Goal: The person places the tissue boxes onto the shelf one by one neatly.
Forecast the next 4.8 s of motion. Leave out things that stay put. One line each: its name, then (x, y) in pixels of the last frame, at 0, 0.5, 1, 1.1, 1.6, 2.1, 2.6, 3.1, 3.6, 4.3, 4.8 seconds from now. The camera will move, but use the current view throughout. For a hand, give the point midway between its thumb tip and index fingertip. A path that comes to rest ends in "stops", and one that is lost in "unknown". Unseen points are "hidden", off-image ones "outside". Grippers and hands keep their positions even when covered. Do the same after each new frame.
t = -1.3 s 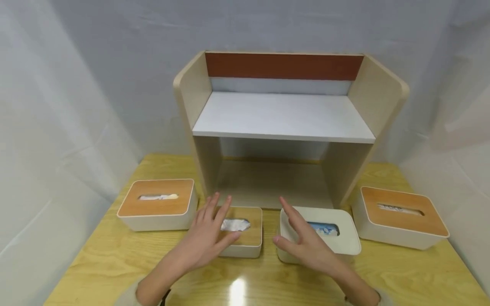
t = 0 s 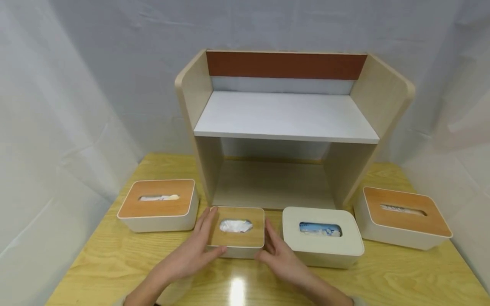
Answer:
small tissue box with bamboo lid: (237, 230) (236, 231) (235, 231) (235, 228) (237, 217) (238, 210) (237, 210) (237, 207) (239, 200) (240, 198) (241, 193)
left hand: (217, 223) (213, 223) (212, 222) (212, 221) (213, 213) (213, 208) (213, 210) (212, 209) (213, 205) (214, 207) (216, 202)
right hand: (254, 231) (255, 227) (253, 227) (253, 226) (254, 216) (255, 210) (252, 226) (253, 226) (255, 214) (254, 214) (254, 208)

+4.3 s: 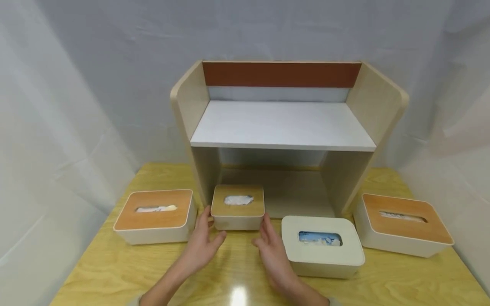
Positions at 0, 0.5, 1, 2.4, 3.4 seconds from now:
small tissue box with bamboo lid: (238, 207) (239, 202) (240, 196) (239, 186) (240, 186)
left hand: (211, 216) (214, 211) (215, 205) (215, 195) (237, 209)
right hand: (253, 223) (253, 217) (253, 208) (249, 198) (280, 199)

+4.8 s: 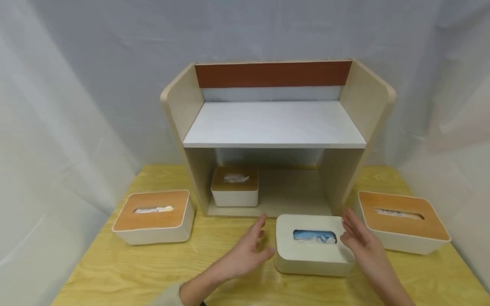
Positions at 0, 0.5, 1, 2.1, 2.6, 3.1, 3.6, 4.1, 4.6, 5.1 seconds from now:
cream tissue box with blue tissue pack: (315, 243) (315, 244) (316, 244) (309, 238) (307, 234) (303, 228) (304, 222) (303, 219) (303, 220) (302, 213)
left hand: (262, 227) (271, 231) (276, 236) (271, 230) (270, 228) (269, 222) (268, 216) (267, 216) (263, 229) (266, 223)
right hand: (333, 217) (341, 227) (339, 233) (329, 234) (326, 236) (323, 228) (322, 222) (323, 225) (326, 232) (325, 223)

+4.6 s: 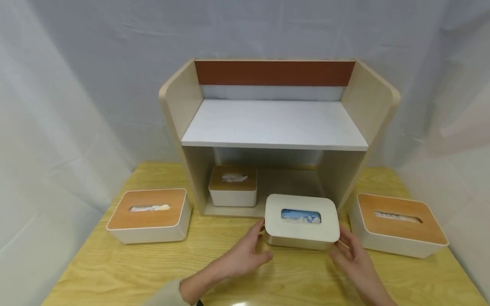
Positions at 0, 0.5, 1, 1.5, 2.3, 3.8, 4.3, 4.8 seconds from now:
cream tissue box with blue tissue pack: (302, 221) (300, 214) (299, 206) (297, 202) (296, 195) stops
left hand: (261, 230) (264, 224) (263, 217) (262, 210) (261, 204) (258, 209) (251, 212) (235, 210)
right hand: (324, 234) (323, 225) (323, 216) (321, 211) (317, 204) (318, 209) (307, 212) (292, 212)

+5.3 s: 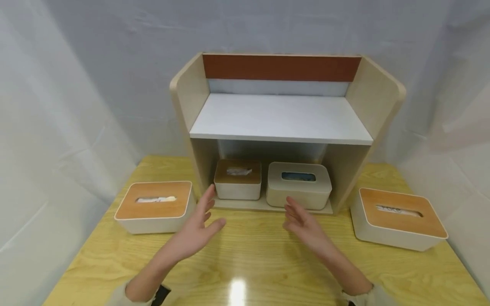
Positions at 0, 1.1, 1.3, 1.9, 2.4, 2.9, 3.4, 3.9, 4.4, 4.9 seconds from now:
left hand: (215, 200) (148, 195) (137, 196) (115, 202) (125, 210) (132, 211) (129, 211) (130, 211) (130, 212) (127, 213)
right hand: (279, 208) (228, 213) (221, 214) (204, 214) (196, 210) (190, 209) (183, 211) (179, 214) (177, 215) (175, 216)

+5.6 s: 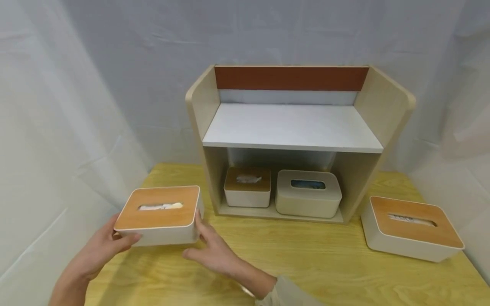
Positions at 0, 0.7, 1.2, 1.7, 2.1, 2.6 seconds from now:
large tissue box with orange wooden lid: (160, 215) (168, 208) (175, 205) (186, 203) (197, 194) (211, 173)
left hand: (134, 220) (140, 213) (144, 213) (154, 210) (164, 201) (176, 180)
right hand: (186, 226) (197, 224) (210, 219) (223, 213) (235, 206) (251, 189)

